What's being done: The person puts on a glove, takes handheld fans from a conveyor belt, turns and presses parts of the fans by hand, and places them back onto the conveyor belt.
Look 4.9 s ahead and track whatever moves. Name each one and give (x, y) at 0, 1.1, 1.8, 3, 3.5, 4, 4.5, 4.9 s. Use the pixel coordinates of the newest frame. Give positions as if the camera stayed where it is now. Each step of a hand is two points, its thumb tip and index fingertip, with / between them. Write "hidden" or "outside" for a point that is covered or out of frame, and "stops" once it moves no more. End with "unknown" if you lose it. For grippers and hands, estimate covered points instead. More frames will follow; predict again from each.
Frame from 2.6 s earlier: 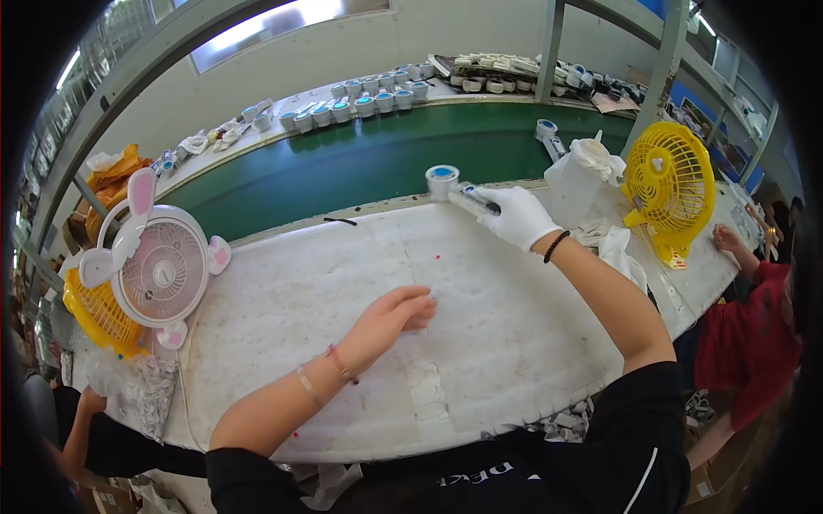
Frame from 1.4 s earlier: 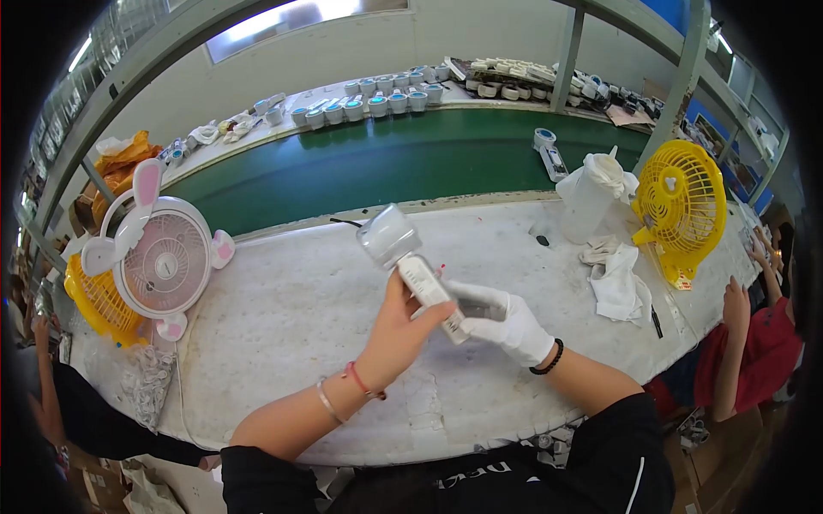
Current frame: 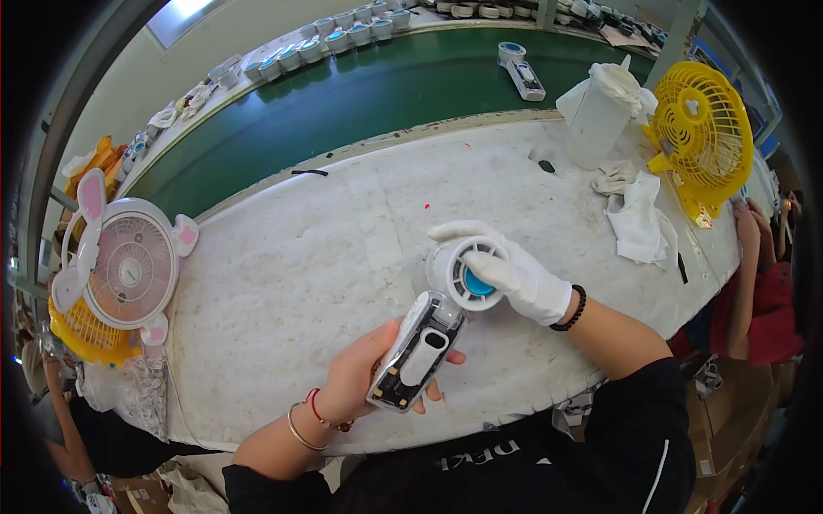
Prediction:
white handheld fan with blue center: (435, 324) (426, 296) (397, 284) hidden (288, 124) stops
white handheld fan with blue center: (521, 71) (521, 71) (521, 71) (521, 71) (565, 93) (493, 311) (455, 297) (459, 298)
left hand: (390, 316)/(443, 327) (353, 294)/(416, 301) (365, 294)/(438, 316) (368, 83)/(334, 69) (475, 100)/(465, 106) (424, 365)/(421, 317) (411, 357)/(424, 319) (417, 361)/(425, 319)
right hand: (467, 257)/(439, 234) (434, 403)/(392, 391) (449, 300)/(443, 212) (469, 225)/(475, 174) (503, 201)/(525, 160) (456, 272)/(434, 239) (444, 281)/(433, 235) (465, 252)/(438, 234)

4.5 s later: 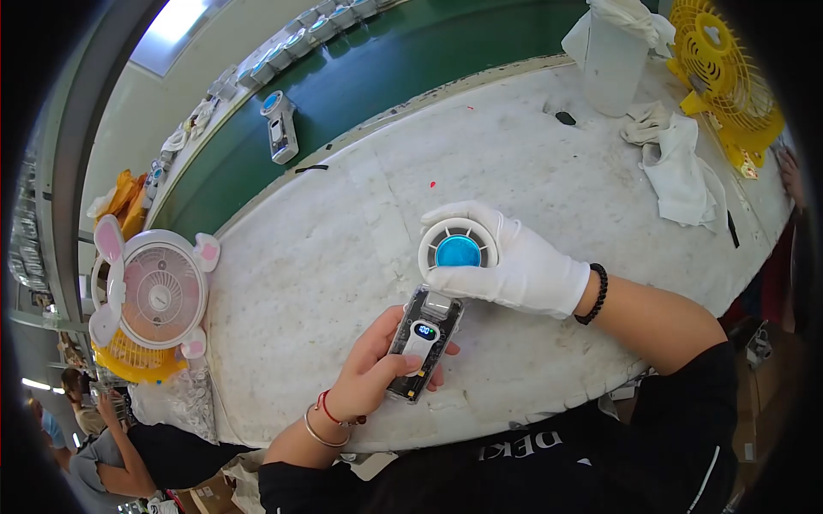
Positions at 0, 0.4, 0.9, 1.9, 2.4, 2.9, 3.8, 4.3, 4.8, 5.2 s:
white handheld fan with blue center: (437, 306) (442, 308) (445, 310) (418, 300) (414, 304) (474, 291) (471, 304) (484, 309) (446, 303) (443, 305)
left hand: (416, 363)/(434, 315) (423, 367)/(435, 315) (425, 368)/(436, 317) (362, 322)/(421, 293) (402, 358)/(386, 298) (419, 355)/(392, 301) (371, 325)/(388, 299) (393, 337)/(422, 318) (379, 301)/(438, 305) (384, 302)/(441, 303)
right hand: (440, 279)/(426, 223) (461, 241)/(430, 223) (448, 257)/(427, 239) (468, 211)/(438, 213) (454, 283)/(434, 210) (454, 235)/(442, 214) (453, 298)/(449, 204) (455, 284)/(445, 196) (451, 218)/(446, 213) (449, 215)/(452, 210)

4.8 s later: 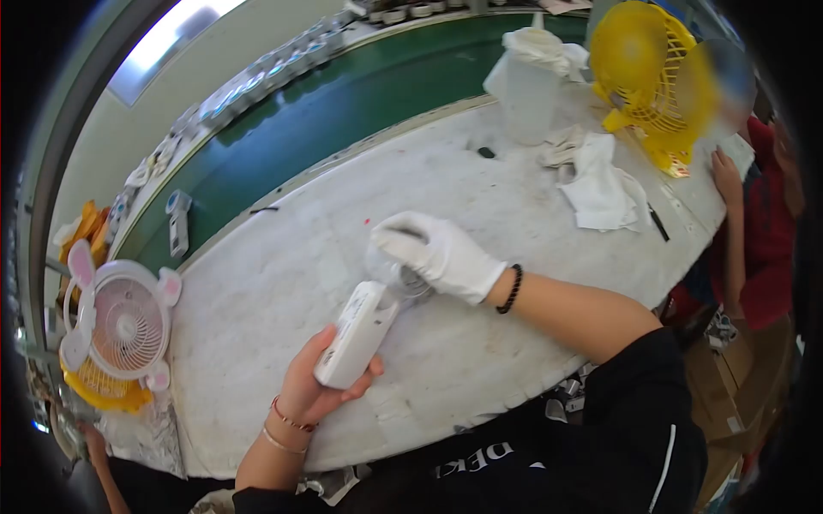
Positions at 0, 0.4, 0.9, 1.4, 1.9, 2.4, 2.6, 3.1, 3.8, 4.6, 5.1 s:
white handheld fan with blue center: (373, 308) (369, 311) (389, 304) (394, 307) (392, 307) (394, 307) (393, 315) (403, 304) (399, 298) (396, 300) (392, 300)
left hand: (323, 320)/(376, 323) (327, 320)/(378, 321) (315, 320)/(366, 322) (320, 325)/(361, 329) (320, 324)/(364, 325) (321, 322)/(367, 322) (321, 326)/(367, 326) (328, 326)/(368, 333) (328, 336)/(362, 339) (326, 324)/(364, 334) (318, 318)/(366, 323)
right hand: (377, 243)/(376, 242) (375, 241)/(382, 240) (381, 309)/(380, 212) (392, 304)/(376, 231) (392, 303)/(377, 231) (394, 310)/(375, 227) (394, 312)/(377, 229) (405, 308)/(385, 234) (404, 308)/(381, 237) (400, 304)/(381, 243) (384, 309)/(365, 247)

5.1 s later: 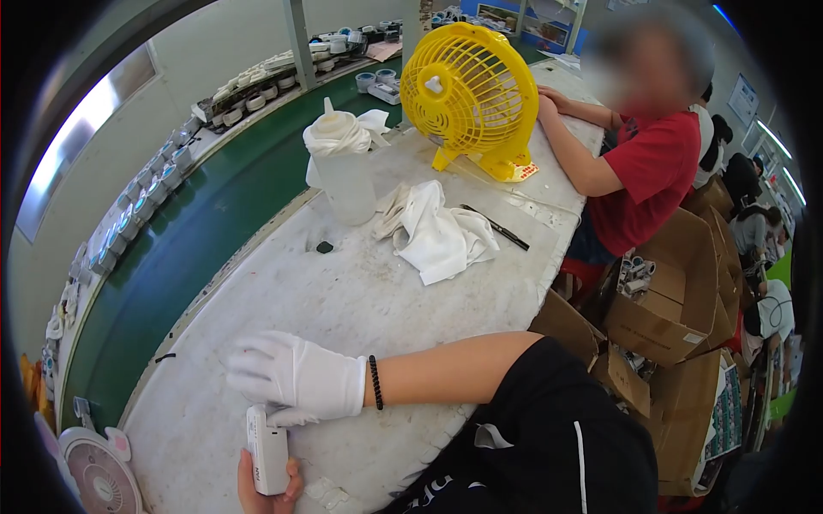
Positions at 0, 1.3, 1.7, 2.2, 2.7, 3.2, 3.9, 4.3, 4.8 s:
white handheld fan with blue center: (266, 430) (123, 341) stops
left hand: (238, 446)/(276, 438) (160, 333)/(137, 321) (227, 483)/(226, 475) (224, 487)/(225, 482) (222, 484)/(228, 479) (224, 486)/(230, 479) (225, 485)/(233, 480) (234, 484)/(241, 481) unknown
right hand: (277, 429)/(239, 388) (274, 406)/(261, 373) (285, 411)/(268, 384) (289, 411)/(267, 385) unknown

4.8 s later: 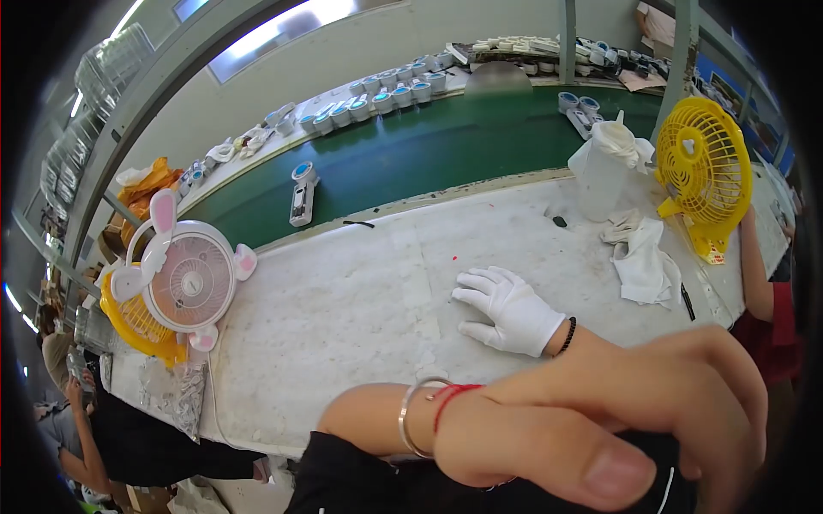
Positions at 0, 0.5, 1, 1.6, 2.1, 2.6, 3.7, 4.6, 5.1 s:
white handheld fan with blue center: (575, 113) (575, 113) (575, 113) (575, 113) (575, 113) (575, 113) (575, 113) (501, 117) (463, 195)
white handheld fan with blue center: (593, 112) (593, 112) (593, 112) (593, 112) (593, 112) (593, 112) (593, 112) (529, 116) (491, 161)
right hand: (468, 328)/(462, 294) (468, 328)/(464, 293) (465, 329)/(460, 294) (510, 261)/(467, 250) (523, 229)/(472, 263) (508, 248)/(510, 291) (506, 228)/(500, 237) (503, 143)/(528, 130) (494, 223)/(507, 193)

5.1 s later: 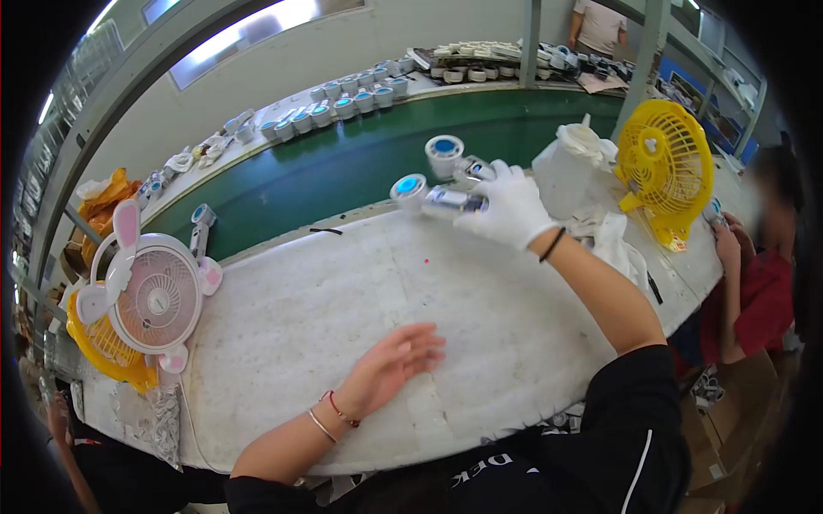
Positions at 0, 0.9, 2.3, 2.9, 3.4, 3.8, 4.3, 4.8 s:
white handheld fan with blue center: (437, 198) (467, 338) (467, 323) (454, 323) (455, 321) (450, 312) (326, 193) (328, 184)
white handheld fan with blue center: (463, 164) (476, 256) (476, 256) (476, 256) (476, 256) (476, 256) (483, 250) (491, 253)
left hand: (410, 341)/(437, 330) (436, 387)/(436, 335) (444, 387)/(443, 342) (379, 319)/(456, 357) (402, 336)/(455, 358) (414, 354)/(441, 341) (338, 211)/(317, 204) (447, 334)/(439, 277)
right hand: (466, 225)/(478, 194) (450, 314)/(436, 277) (458, 310)/(450, 285) (473, 314)/(451, 276) (498, 257)/(470, 264) (486, 257)/(477, 247) (478, 279)/(488, 242) (469, 284)/(474, 251)

